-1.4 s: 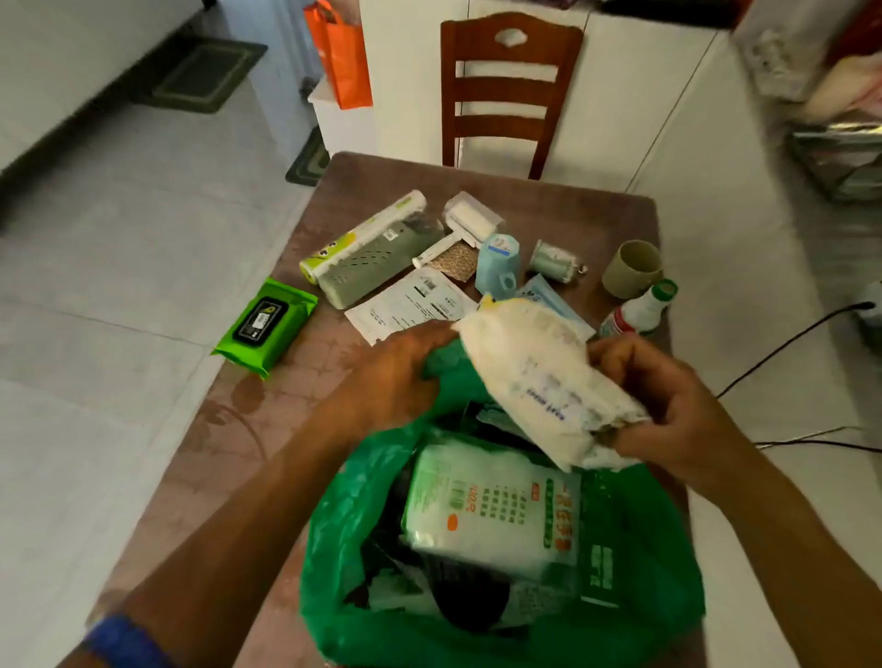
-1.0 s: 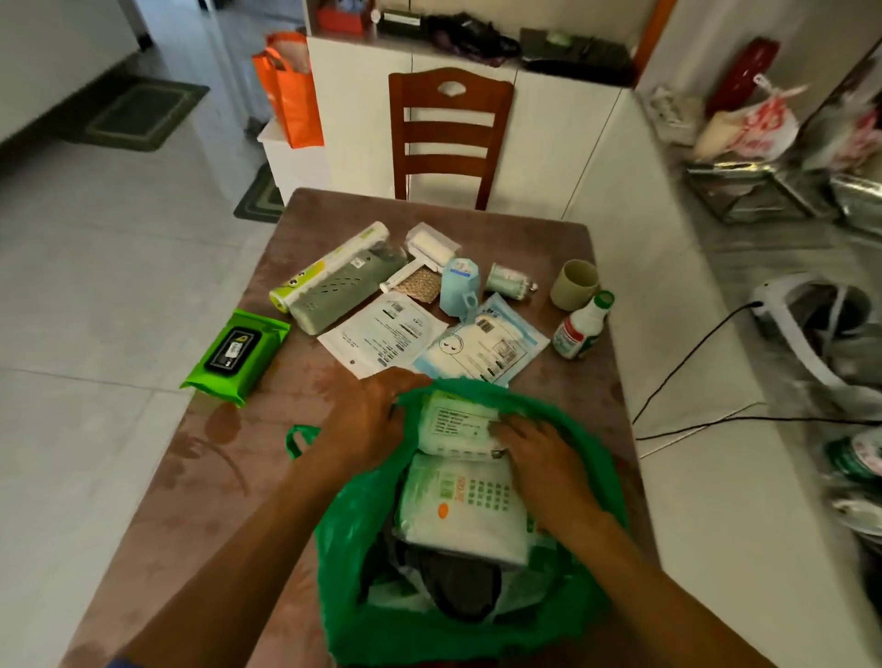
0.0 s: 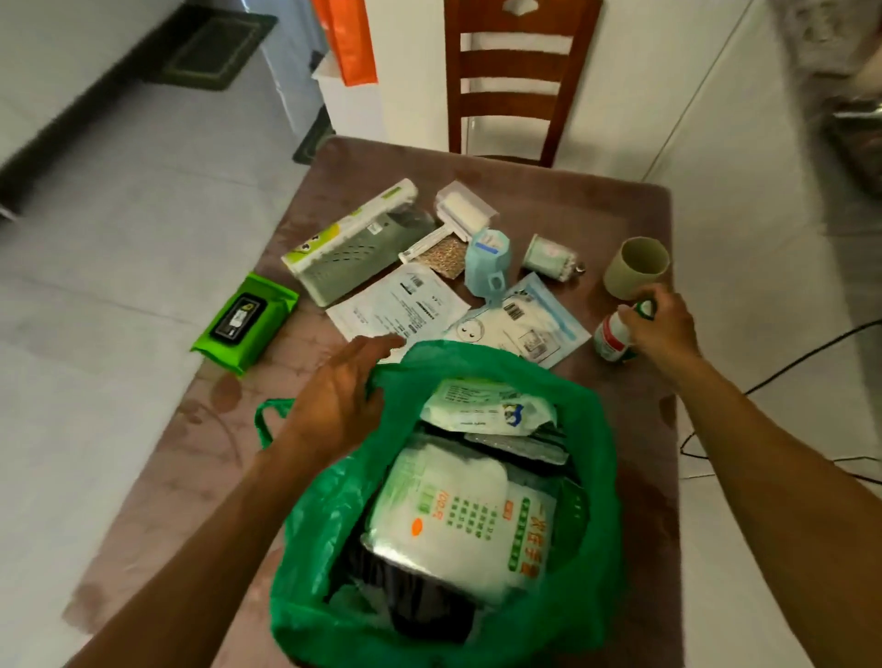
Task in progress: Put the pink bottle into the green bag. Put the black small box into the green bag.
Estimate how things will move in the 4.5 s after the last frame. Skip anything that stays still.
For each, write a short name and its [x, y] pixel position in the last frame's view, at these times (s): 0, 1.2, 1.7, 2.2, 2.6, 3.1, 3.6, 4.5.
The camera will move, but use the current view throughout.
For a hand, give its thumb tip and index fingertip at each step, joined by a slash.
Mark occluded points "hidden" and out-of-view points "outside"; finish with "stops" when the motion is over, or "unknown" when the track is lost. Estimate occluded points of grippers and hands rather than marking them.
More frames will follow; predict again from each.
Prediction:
green plastic bag: [444, 510] [415, 556] [438, 513] [425, 519] [465, 502] [443, 497] [466, 515] [441, 511]
white bottle with green cap: [620, 332] outside stops
light blue flat package: [521, 326] [521, 326] [521, 326] [521, 326] [521, 326] [484, 340] [640, 186] [480, 519]
left hand: [382, 394]/[389, 341] [307, 520]/[300, 437] [242, 423]/[272, 404] [321, 469]/[363, 395] [394, 416]/[424, 387] [373, 428]/[406, 384] [347, 398]/[373, 342] [334, 428]/[360, 413]
right hand: [620, 311]/[635, 303] [596, 531]/[659, 474] [689, 485]/[668, 508] [520, 454]/[530, 404] [548, 328]/[575, 296] [514, 347]/[520, 352] [665, 207]/[717, 125] [495, 346]/[510, 349]

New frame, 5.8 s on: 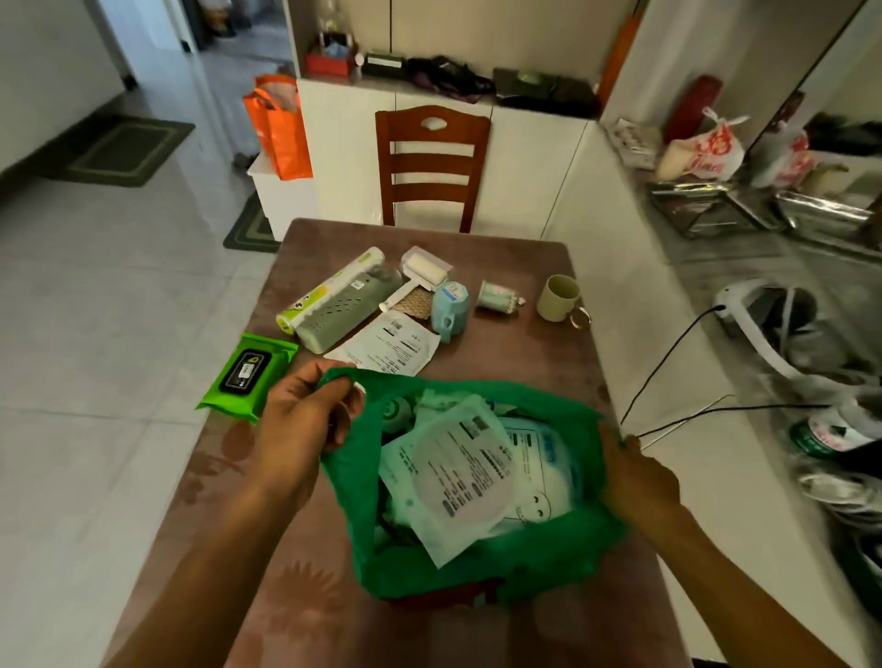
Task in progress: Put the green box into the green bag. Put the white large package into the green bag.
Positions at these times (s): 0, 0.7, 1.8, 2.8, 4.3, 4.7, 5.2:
green plastic bag: [471, 489] [518, 501] [442, 429] [489, 477] [479, 488] [482, 441] [482, 441]
green wipes pack with black lid: [248, 375] [248, 375] [268, 381] [554, 438] [530, 519] stops
left hand: [345, 382]/[359, 381] [413, 438]/[410, 416] [286, 407]/[256, 384] [547, 487]/[533, 411] [380, 415]/[376, 381] [370, 351]/[362, 341] [377, 371]/[357, 349]
right hand: [595, 482]/[607, 445] [533, 414]/[516, 398] [439, 367]/[431, 352] [650, 511]/[656, 505] [580, 518]/[543, 460] [468, 416]/[477, 337] [458, 455]/[460, 397]

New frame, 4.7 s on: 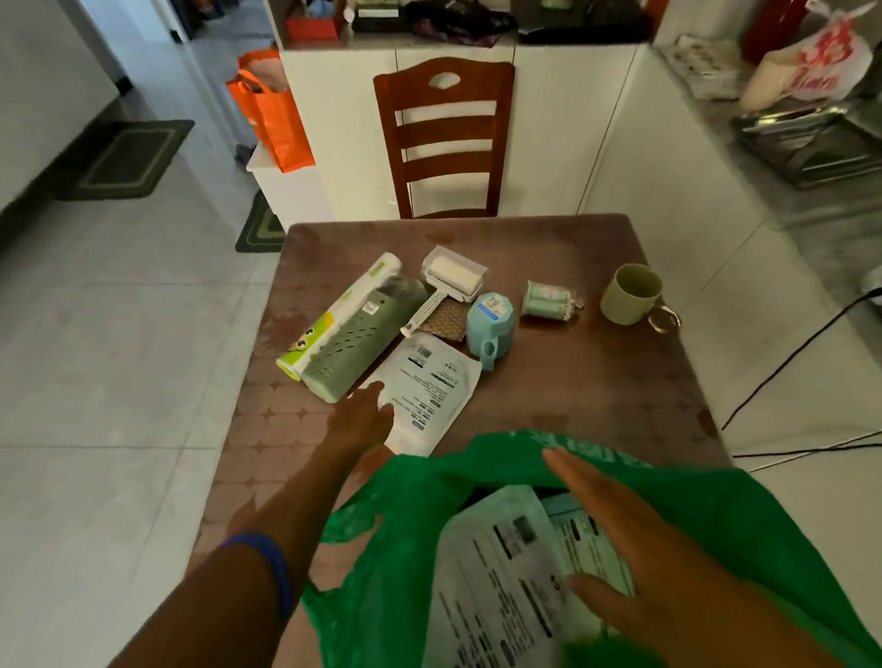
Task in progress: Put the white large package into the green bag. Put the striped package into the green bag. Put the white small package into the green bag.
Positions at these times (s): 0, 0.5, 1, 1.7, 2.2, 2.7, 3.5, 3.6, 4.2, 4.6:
green plastic bag: [551, 558] [551, 558] [551, 558] [574, 634] [574, 635] [518, 562] [547, 598] [571, 636] outside [579, 629]
white printed pouch: [425, 390] [425, 393] [416, 377] [646, 493] [532, 591] [556, 594] stops
light blue cup: [491, 326] [491, 326] [491, 326] [491, 326] [491, 326] [491, 326] [506, 306] [488, 352] [440, 640] [442, 648]
left hand: [393, 403]/[382, 386] [405, 419]/[378, 390] [403, 396]/[402, 359] [379, 649]/[311, 598] [347, 638]/[309, 589] [430, 462]/[418, 418] [416, 577]/[416, 514] [401, 542]/[405, 535] [425, 553]/[430, 529] [582, 504]/[601, 434]
right hand: [552, 573]/[557, 447] [542, 638]/[530, 518] [615, 656]/[599, 559] [729, 528]/[699, 465] [524, 597]/[494, 574] [476, 390]/[480, 356] [513, 342]/[498, 361] [529, 397]/[514, 427] outside/[484, 652] [641, 379]/[654, 336]

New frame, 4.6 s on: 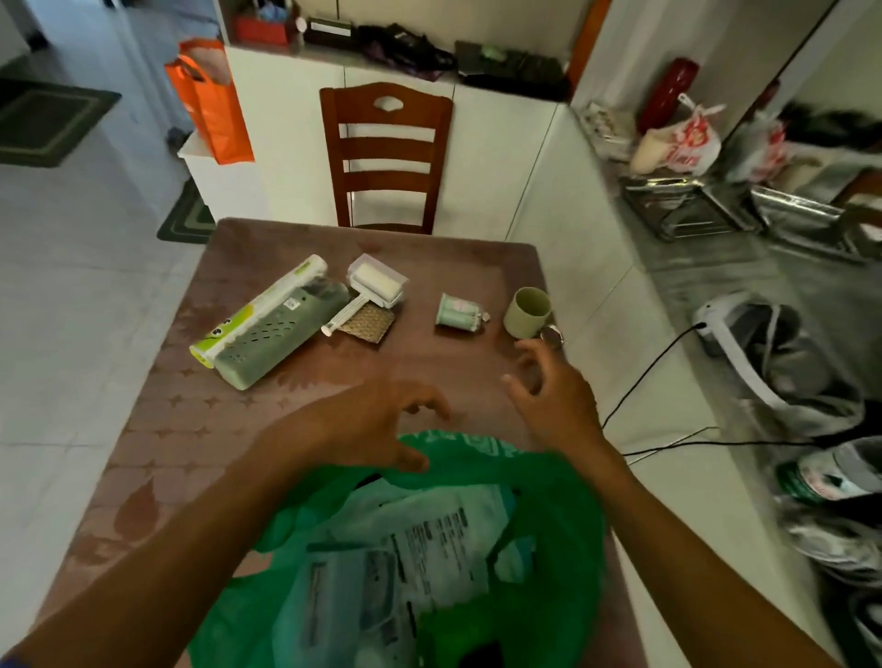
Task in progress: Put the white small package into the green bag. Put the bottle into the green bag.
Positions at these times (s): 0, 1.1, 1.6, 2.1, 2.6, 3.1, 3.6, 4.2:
green plastic bag: [420, 558] [420, 551] [417, 613] [415, 560] [404, 519] [422, 540] [421, 579] [414, 573]
olive mug with ring handle: [526, 311] [482, 335] [411, 522] [415, 514] stops
small pale green container: [460, 313] [460, 313] [460, 313] [460, 313] [443, 312] [450, 367] [472, 550] hidden
left hand: [436, 464]/[459, 412] [381, 509]/[395, 486] [321, 504]/[363, 450] [394, 478]/[408, 469] [408, 445]/[413, 439] [383, 467]/[395, 443] [350, 480]/[396, 442] [316, 464]/[329, 448]
right hand: [501, 374]/[515, 342] [528, 381]/[525, 417] [460, 525]/[461, 569] [463, 367]/[467, 358] [446, 342]/[444, 287] [447, 386]/[446, 341] [438, 602]/[451, 503] [446, 501]/[451, 469]

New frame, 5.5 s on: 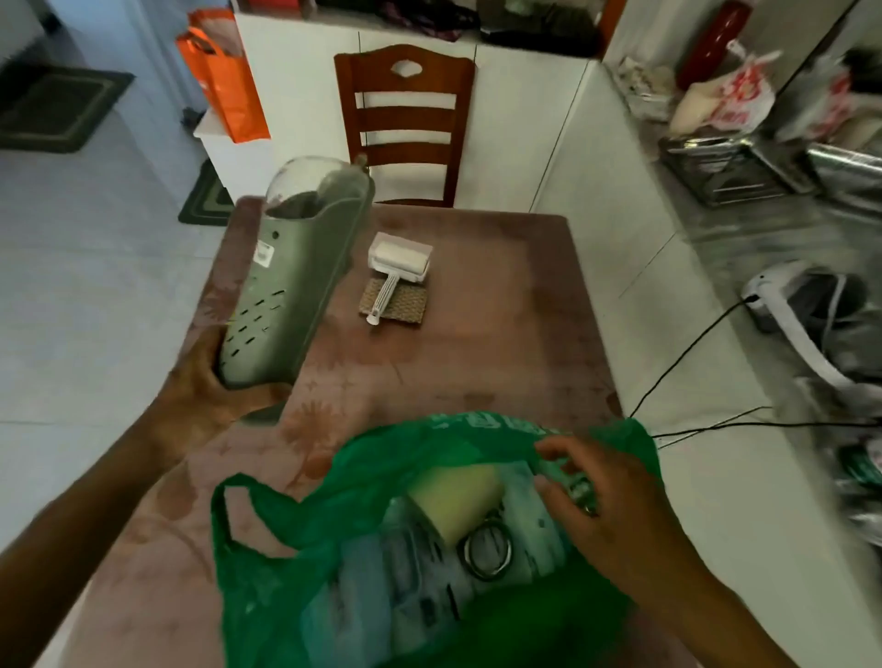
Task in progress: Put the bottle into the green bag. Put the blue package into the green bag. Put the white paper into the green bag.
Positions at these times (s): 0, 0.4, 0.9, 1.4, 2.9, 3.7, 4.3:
green plastic bag: [441, 551] [455, 574] [476, 595] [484, 611] [459, 585] [481, 529] [481, 529]
green perforated holder with clear lid: [292, 282] [534, 482] [509, 531] [501, 546] [474, 575] stops
white and green wrap roll: [285, 287] [285, 287] [285, 287] [285, 287] [285, 287] [308, 291] [454, 219]
left hand: [301, 400]/[260, 332] outside/[466, 541] [453, 640]/[419, 537] [424, 655]/[412, 555] [285, 509]/[266, 438] [277, 349]/[253, 322] [354, 375]/[375, 329]
right hand: [534, 496]/[532, 467] [675, 569]/[643, 495] [751, 576]/[768, 564] [778, 522]/[823, 493] [654, 442]/[663, 436] [423, 377]/[422, 364] [462, 321]/[467, 273]

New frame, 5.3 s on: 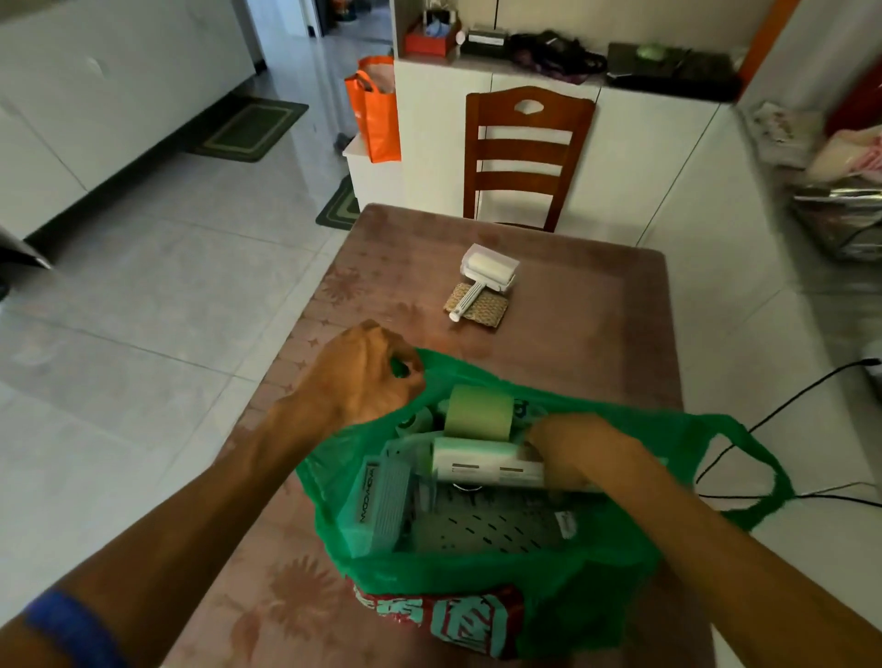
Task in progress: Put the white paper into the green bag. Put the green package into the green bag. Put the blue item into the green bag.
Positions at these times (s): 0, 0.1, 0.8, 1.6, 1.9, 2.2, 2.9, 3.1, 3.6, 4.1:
green plastic bag: [510, 510] [501, 510] [496, 505] [496, 505] [496, 505] [496, 505] [507, 499] [490, 496] [514, 467] [515, 408]
white lint roller: [485, 273] [485, 273] [479, 266] [497, 231] [534, 216] [550, 326] [407, 494] [403, 485] stops
brown woven scouring pad: [478, 306] [478, 306] [463, 297] [472, 285] [482, 299] [498, 431] [490, 443] [488, 467] stops
left hand: [416, 372]/[427, 368] [428, 380]/[432, 376] [398, 383]/[398, 329] [394, 375]/[394, 335] [384, 321]/[386, 322] [397, 470]/[394, 360] [359, 387]/[380, 384] [365, 399]/[363, 412] [366, 275]/[398, 292] [348, 133]/[380, 129]
right hand: [549, 481]/[536, 460] [518, 424]/[512, 421] [458, 286]/[501, 289] [481, 270]/[488, 283] [507, 297]/[510, 311] [527, 410]/[538, 432] [488, 511]/[494, 474] [683, 470]/[754, 422] [777, 325]/[738, 367] [846, 147]/[819, 191]

